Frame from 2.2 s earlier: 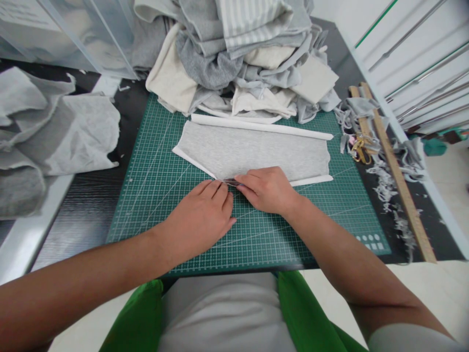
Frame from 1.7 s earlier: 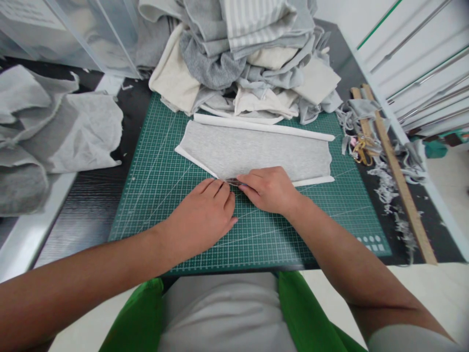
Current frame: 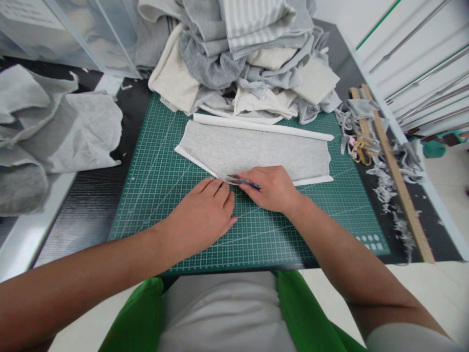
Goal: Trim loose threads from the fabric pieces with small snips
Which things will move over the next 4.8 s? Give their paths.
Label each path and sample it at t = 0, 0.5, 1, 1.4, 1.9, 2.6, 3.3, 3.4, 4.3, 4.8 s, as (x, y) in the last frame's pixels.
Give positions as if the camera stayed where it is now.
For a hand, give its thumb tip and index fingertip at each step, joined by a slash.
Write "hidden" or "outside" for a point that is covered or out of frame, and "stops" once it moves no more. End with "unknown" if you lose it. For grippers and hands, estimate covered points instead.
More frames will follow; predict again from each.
small blue thread snips: (243, 181) (241, 181) (241, 182) (239, 181) (238, 182) (228, 180) (227, 182) (226, 182) stops
right hand: (241, 184)/(238, 177) (240, 184)/(236, 178) (240, 185)/(236, 178) (240, 185)/(235, 178) (239, 185)/(234, 179) (236, 185)/(230, 180) (234, 186)/(231, 183) stops

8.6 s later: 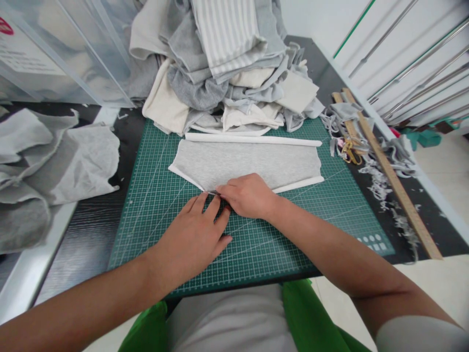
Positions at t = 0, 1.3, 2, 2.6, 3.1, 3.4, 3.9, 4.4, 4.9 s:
right hand: (222, 196)/(220, 194) (223, 194)/(218, 188) (223, 194)/(218, 189) (221, 193)/(217, 187) (222, 198)/(217, 194) (220, 195)/(215, 192) (224, 196)/(211, 187) stops

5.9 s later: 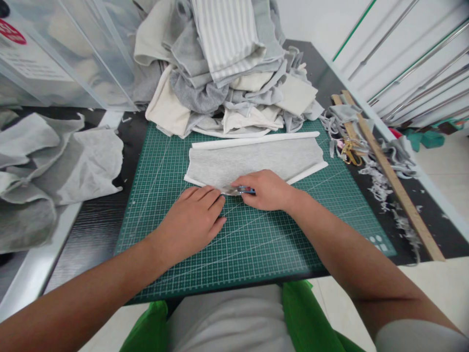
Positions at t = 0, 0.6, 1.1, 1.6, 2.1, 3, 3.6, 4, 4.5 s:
small blue thread snips: (240, 190) (244, 188) (243, 189) (243, 190) (242, 191) (241, 193) (235, 193) (231, 195) (235, 193)
left hand: (224, 216)/(225, 201) (226, 221)/(225, 204) (227, 224)/(228, 206) stops

